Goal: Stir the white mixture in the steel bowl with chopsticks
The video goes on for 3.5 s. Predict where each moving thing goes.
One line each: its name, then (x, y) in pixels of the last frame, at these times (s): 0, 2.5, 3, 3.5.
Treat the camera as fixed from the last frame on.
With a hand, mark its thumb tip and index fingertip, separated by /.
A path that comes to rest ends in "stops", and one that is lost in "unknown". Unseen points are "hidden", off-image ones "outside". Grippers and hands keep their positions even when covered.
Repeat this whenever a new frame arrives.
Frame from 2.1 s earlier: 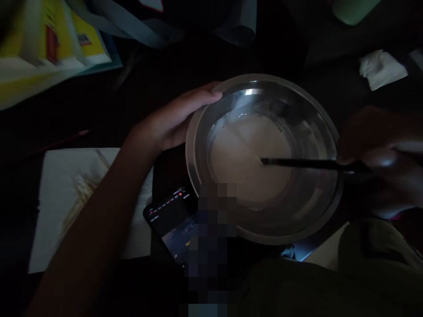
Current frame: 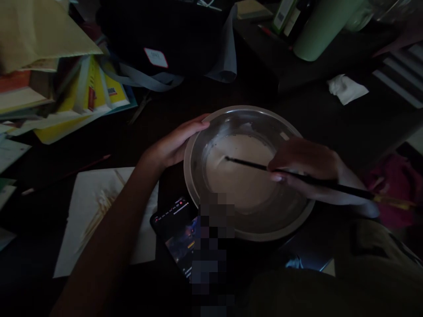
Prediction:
right hand: (275, 179)/(276, 181) (294, 167)/(301, 180) (291, 174)/(296, 183) unknown

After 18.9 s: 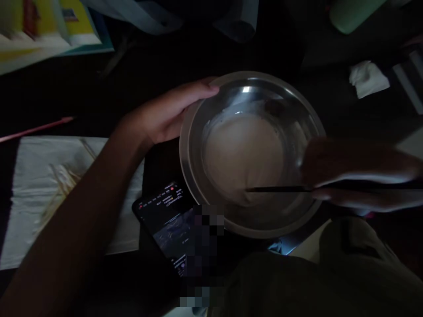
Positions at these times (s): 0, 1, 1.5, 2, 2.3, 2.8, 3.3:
black chopsticks with gold band: (337, 188) (325, 179) (372, 213) (369, 217) (379, 152) (355, 164) (357, 200)
left hand: (219, 91)/(241, 88) (215, 86)/(218, 92) (217, 94)/(222, 90) (218, 93)/(230, 92) (222, 91)/(230, 92) (218, 91)/(230, 91) (220, 91)/(234, 88)
right hand: (314, 201)/(305, 197) (305, 193)/(286, 179) (337, 218)/(310, 205) (337, 212)/(319, 201) (308, 152)/(300, 148) (287, 168)/(278, 160) (298, 139)/(276, 134)

